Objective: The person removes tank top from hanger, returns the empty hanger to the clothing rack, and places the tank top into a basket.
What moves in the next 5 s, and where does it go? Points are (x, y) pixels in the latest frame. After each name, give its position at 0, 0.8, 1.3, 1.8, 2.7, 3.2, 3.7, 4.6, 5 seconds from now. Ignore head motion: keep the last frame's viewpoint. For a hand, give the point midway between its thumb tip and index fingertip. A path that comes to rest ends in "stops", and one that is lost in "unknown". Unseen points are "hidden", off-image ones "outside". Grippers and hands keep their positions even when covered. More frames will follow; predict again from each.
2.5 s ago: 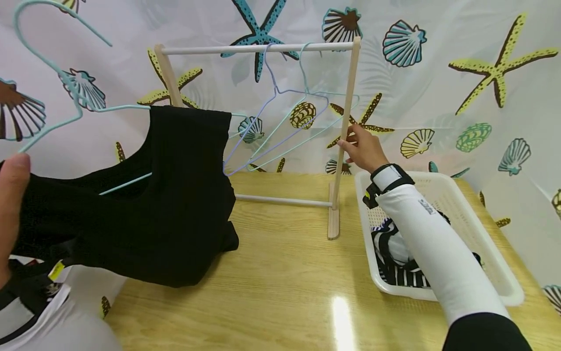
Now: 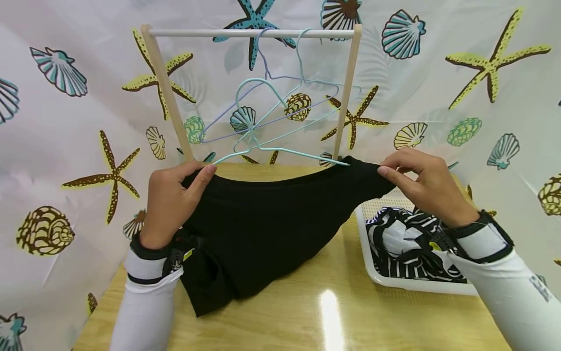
black tank top: (259, 229) (260, 229) (250, 240) (249, 247) (245, 249) (240, 250) (241, 255) stops
light teal wire hanger: (263, 166) (270, 155) (274, 166) (289, 188) (334, 189) (344, 189) (372, 173) (298, 189) (263, 170)
left hand: (219, 169) (209, 165) (226, 170) (242, 189) (221, 193) (215, 209) (217, 214) (231, 197) (196, 188)
right hand: (376, 172) (374, 192) (353, 201) (349, 191) (393, 186) (407, 182) (427, 177) (359, 181) (350, 154)

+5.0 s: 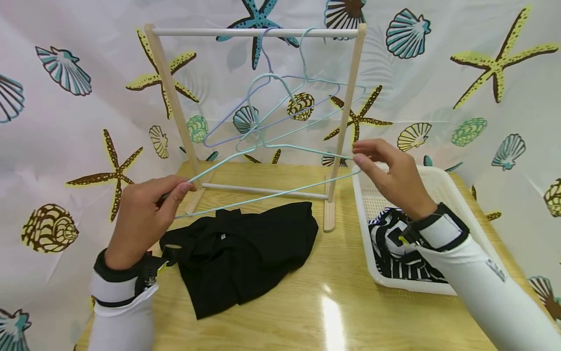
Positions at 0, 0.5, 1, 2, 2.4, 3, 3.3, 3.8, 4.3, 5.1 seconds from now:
light teal wire hanger: (266, 170) (167, 133) (132, 114) (203, 102) (210, 105) stops
wooden clothing rack: (258, 110) (258, 110) (259, 110) (251, 118) stops
left hand: (199, 187) (109, 169) (79, 157) (165, 122) (173, 125) (164, 126) (195, 143) (248, 191) (260, 222) (257, 253)
right hand: (353, 154) (339, 131) (338, 130) (334, 128) (332, 129) (331, 130) (340, 131) (404, 156) (436, 183) (462, 215)

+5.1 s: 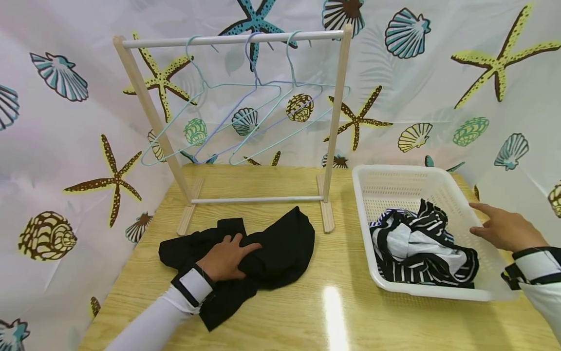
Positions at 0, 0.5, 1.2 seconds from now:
left hand: (257, 255) (248, 244) unknown

